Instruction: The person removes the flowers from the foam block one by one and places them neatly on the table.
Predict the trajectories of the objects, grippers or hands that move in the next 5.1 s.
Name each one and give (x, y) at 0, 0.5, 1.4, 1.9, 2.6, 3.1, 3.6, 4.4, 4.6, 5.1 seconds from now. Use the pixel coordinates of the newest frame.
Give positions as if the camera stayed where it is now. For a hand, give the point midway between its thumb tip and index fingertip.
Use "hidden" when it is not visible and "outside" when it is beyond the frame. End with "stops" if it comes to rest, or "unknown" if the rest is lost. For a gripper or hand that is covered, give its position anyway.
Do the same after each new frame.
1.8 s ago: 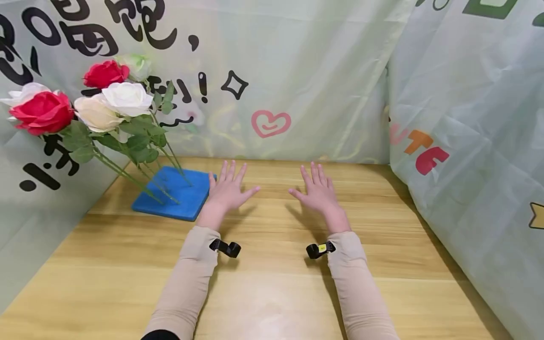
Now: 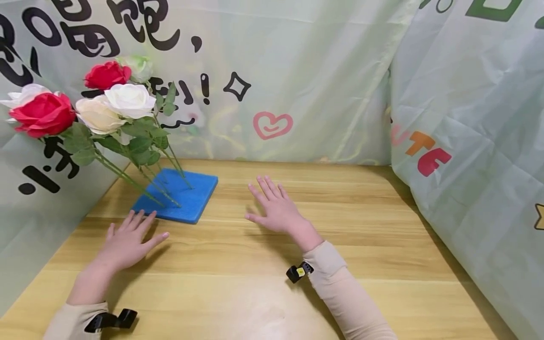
white rose: (158, 138) (158, 138) (158, 138) (158, 138) (158, 138) (158, 138) (155, 139) (185, 119) (194, 126) (211, 150)
left hand: (165, 224) (150, 222) unknown
right hand: (251, 200) (242, 207) unknown

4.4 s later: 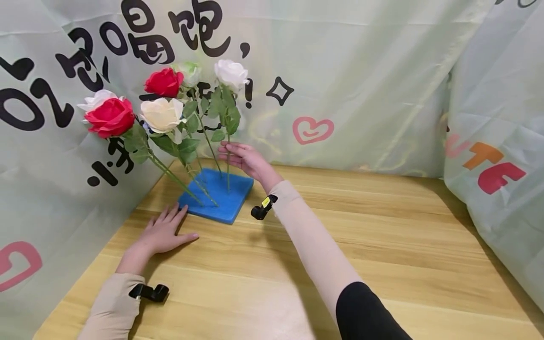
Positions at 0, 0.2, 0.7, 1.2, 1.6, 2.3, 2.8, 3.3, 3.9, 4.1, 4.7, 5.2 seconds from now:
white rose: (230, 123) (237, 130) (252, 154) (271, 181) (291, 189) (322, 198) (349, 205) (378, 211) (402, 208) (407, 209) (426, 209) (434, 219)
right hand: (227, 145) (233, 148) (252, 169) (270, 192) (290, 197) (322, 204) (351, 211) (380, 216) (406, 214) (411, 212) (431, 213) (438, 223)

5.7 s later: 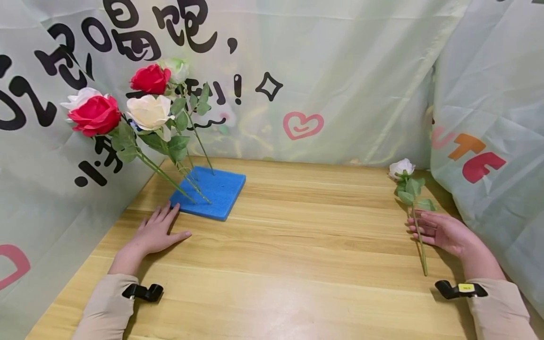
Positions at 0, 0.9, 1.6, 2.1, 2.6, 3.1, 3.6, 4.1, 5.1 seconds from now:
white rose: (413, 210) (404, 209) (397, 211) (391, 208) stops
right hand: (423, 215) (420, 213) (421, 214) (423, 208) (408, 203) (382, 206) (333, 203) (300, 205) (246, 196)

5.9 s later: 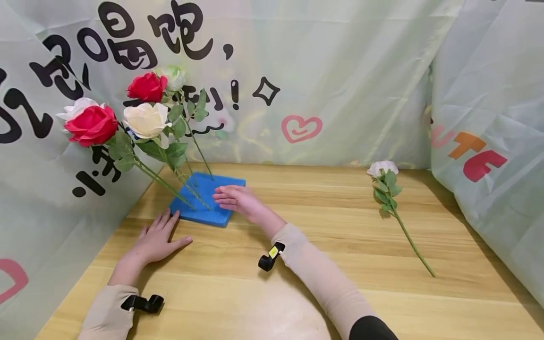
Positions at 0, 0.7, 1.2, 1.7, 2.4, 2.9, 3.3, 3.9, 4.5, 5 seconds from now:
cream rose: (173, 161) (173, 161) (172, 161) (178, 159) (202, 149) (206, 145) (224, 147) (251, 152) (279, 172) (320, 188)
right hand: (220, 191) (208, 192) (201, 195) (199, 196) (206, 188) (206, 185) (213, 182) (241, 189) (278, 207) (323, 212)

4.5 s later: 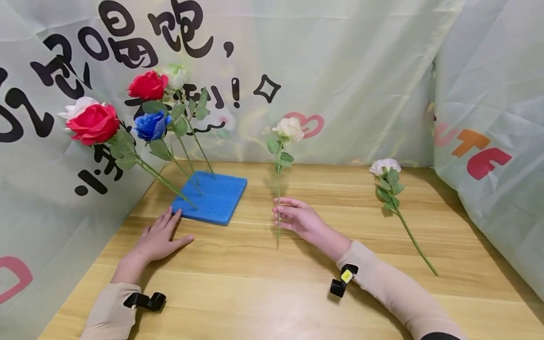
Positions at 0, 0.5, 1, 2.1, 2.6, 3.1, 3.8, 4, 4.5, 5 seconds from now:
cream rose: (280, 171) (322, 186) (354, 198) (372, 198) (374, 200) (382, 203) (370, 204) stops
right hand: (279, 206) (325, 211) (355, 218) (384, 219) (395, 216) (409, 218) (413, 198) (408, 195) (373, 193) (329, 199)

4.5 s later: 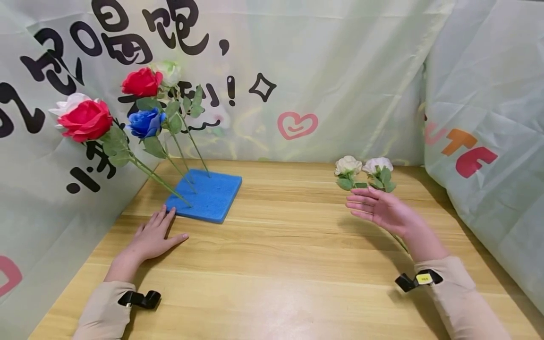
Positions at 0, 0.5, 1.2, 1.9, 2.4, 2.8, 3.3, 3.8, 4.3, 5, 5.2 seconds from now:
red rose: (131, 157) (131, 157) (131, 157) (131, 157) (131, 157) (131, 157) (131, 157) (131, 157) (132, 157) (139, 156) (162, 144)
right hand: (366, 191) (324, 196) (281, 202) (242, 200) (224, 185) (213, 180) (196, 188) (189, 193) stops

